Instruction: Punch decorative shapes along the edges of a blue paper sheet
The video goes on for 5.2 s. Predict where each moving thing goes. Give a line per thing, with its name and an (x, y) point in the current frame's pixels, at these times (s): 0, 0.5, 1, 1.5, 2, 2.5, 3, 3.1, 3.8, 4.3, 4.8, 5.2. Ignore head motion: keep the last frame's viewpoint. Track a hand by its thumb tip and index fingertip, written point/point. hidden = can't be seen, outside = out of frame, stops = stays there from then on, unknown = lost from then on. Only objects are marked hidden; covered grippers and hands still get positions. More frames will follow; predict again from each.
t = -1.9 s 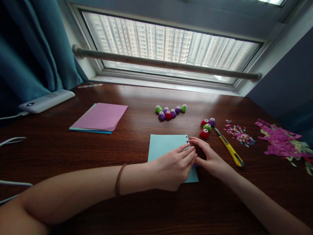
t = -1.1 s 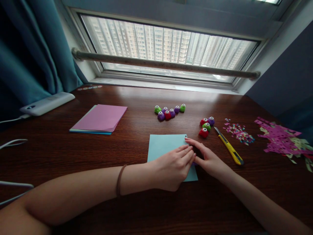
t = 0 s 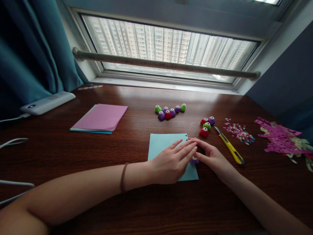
purple craft punch: (195, 159) (198, 153) (205, 139) (207, 133) stops
left hand: (186, 164)/(197, 150) (187, 170)/(191, 147) (185, 171)/(189, 149) (186, 172)/(188, 151) unknown
right hand: (192, 153)/(189, 140) (196, 156)/(196, 151) (204, 139)/(208, 131) (193, 161)/(194, 162) (216, 135)/(219, 133) (248, 122)/(257, 120) (260, 123)/(260, 118) (258, 123)/(259, 118) (244, 122)/(243, 118) (204, 141)/(199, 143) (207, 137)/(202, 136) (207, 136)/(202, 136)

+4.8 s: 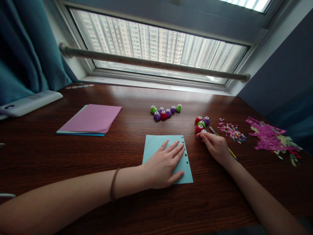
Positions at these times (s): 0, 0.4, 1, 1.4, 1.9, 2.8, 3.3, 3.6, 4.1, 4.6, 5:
light blue paper sheet: (166, 158) (166, 158) (166, 158) (166, 158) (166, 158) (167, 153) stops
red craft punch: (163, 116) (163, 116) (163, 116) (163, 116) (164, 115) (195, 150) (196, 154) (195, 154) (195, 154) (192, 157) (191, 158)
right hand: (202, 137)/(198, 136) (202, 136)/(198, 136) (198, 138)/(195, 138) (167, 122)/(167, 118) (164, 118)/(165, 113) (199, 154)/(195, 149) (199, 158)/(198, 153) (199, 159)/(197, 154) (198, 159)/(197, 154) (196, 163)/(193, 156) (195, 162)/(188, 155)

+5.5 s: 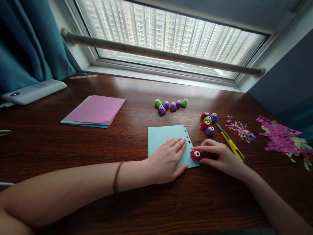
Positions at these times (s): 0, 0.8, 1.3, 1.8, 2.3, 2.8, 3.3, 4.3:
left hand: (188, 167)/(188, 144) (188, 168)/(190, 145) (195, 169)/(201, 146) (191, 169)/(201, 152) (191, 167)/(202, 151) (191, 167)/(194, 143) (191, 169)/(192, 146) unknown
right hand: (200, 160)/(193, 151) (199, 161)/(193, 151) (196, 147)/(193, 132) (197, 148)/(190, 135) (197, 148)/(190, 136) (195, 161)/(192, 149) (197, 157)/(191, 149) (196, 154)/(191, 148)

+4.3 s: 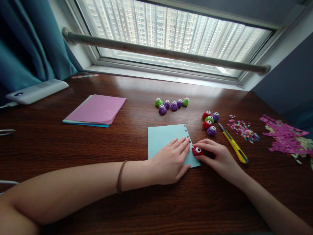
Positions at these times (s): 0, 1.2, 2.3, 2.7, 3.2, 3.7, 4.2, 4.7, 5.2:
light blue paper sheet: (171, 146) (171, 146) (169, 146) (166, 160) (166, 164) (166, 163) (166, 164) (165, 159) (169, 160)
red craft punch: (197, 151) (208, 139) stops
right hand: (197, 155)/(192, 148) (206, 139)/(210, 136) (194, 159)/(194, 161) (193, 164)/(189, 165) (189, 165)/(190, 165) (191, 164)/(188, 164) (193, 164)/(188, 166) (217, 141)/(215, 140) (249, 118)/(250, 116)

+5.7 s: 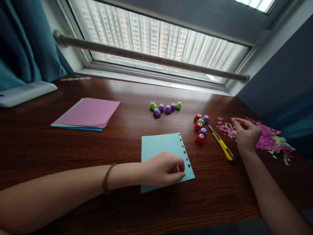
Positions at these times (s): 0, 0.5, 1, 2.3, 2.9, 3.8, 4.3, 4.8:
light blue paper sheet: (165, 160) (166, 158) (165, 157) (165, 157) (165, 152) stops
purple craft punch: (157, 113) (157, 113) (157, 113) (161, 114) (196, 150) (196, 164) stops
left hand: (185, 177)/(183, 179) (184, 193)/(179, 190) (183, 187)/(178, 184) (181, 186)/(176, 183) (182, 171)/(180, 169) unknown
right hand: (234, 120)/(234, 118) (196, 144)/(194, 144) (198, 137)/(198, 140) (159, 115)/(162, 114) (198, 154)/(196, 146) (198, 171)/(197, 165) stops

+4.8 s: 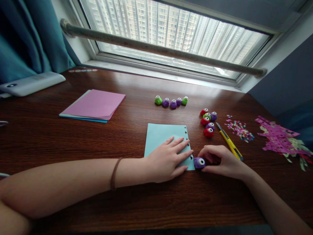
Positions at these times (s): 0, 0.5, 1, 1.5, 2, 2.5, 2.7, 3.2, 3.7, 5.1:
purple craft punch: (200, 163) (198, 164) (199, 163) (199, 161) (199, 158) (201, 156) (201, 156) (201, 157) (201, 158) (197, 161)
right hand: (202, 169)/(200, 161) (201, 170)/(200, 163) (202, 169)/(203, 163) (201, 169)/(201, 162) (201, 166)/(199, 158) (202, 162)/(200, 154) (202, 162)/(200, 154) (202, 162)/(200, 155) (203, 163)/(201, 157) (200, 169)/(197, 161)

